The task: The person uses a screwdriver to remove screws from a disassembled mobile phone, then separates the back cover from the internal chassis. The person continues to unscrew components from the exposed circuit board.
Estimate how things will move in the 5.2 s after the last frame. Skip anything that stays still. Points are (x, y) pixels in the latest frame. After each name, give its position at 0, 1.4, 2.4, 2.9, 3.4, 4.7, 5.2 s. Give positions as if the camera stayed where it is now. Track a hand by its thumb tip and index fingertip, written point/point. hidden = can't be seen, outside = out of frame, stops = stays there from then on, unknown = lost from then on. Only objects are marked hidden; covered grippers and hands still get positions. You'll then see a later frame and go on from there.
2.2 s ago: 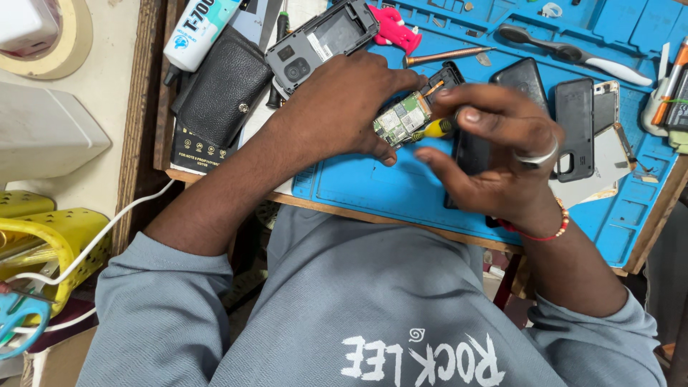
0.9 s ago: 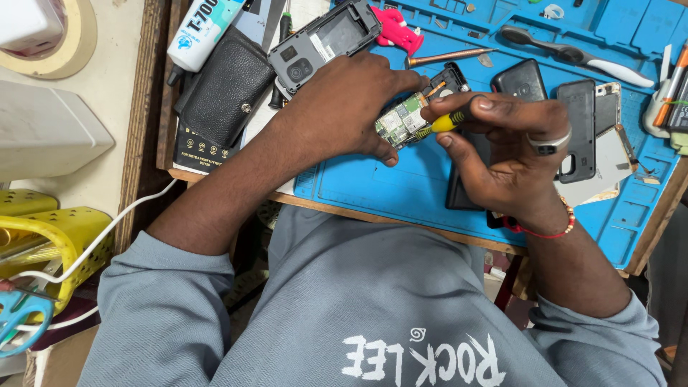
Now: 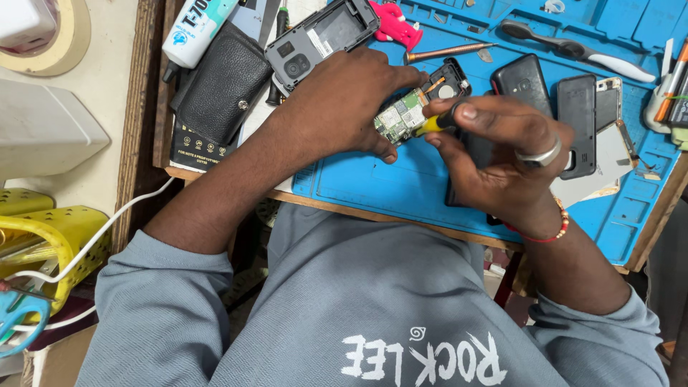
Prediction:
yellow and black screwdriver: (434, 124) (435, 127) (441, 123) (435, 132) (435, 124) (440, 120) (447, 118)
right hand: (427, 139)/(467, 114) (423, 161)/(474, 122) (425, 140)/(480, 111) (430, 150)/(470, 123) (420, 167)/(480, 119) (418, 140)/(477, 102) (442, 132)/(495, 93)

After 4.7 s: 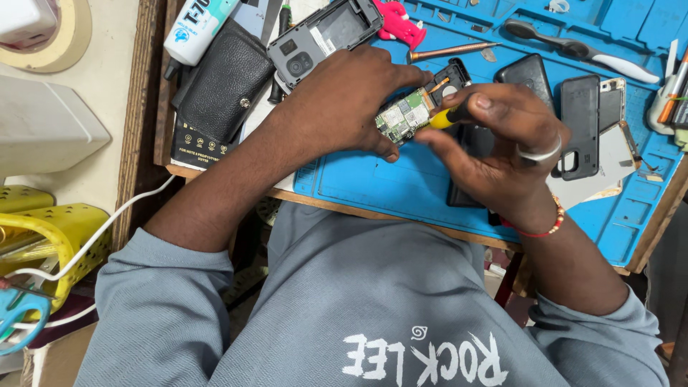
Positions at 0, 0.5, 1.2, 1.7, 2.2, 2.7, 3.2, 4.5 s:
yellow and black screwdriver: (442, 119) (449, 117) (462, 113) (451, 113) (450, 115) (445, 126) (451, 118) (437, 130)
right hand: (420, 139)/(480, 102) (444, 131)/(498, 93) (454, 126)/(519, 85) (445, 128)/(504, 88) (443, 131)/(499, 92) (431, 141)/(493, 112) (437, 134)/(503, 95) (435, 141)/(474, 123)

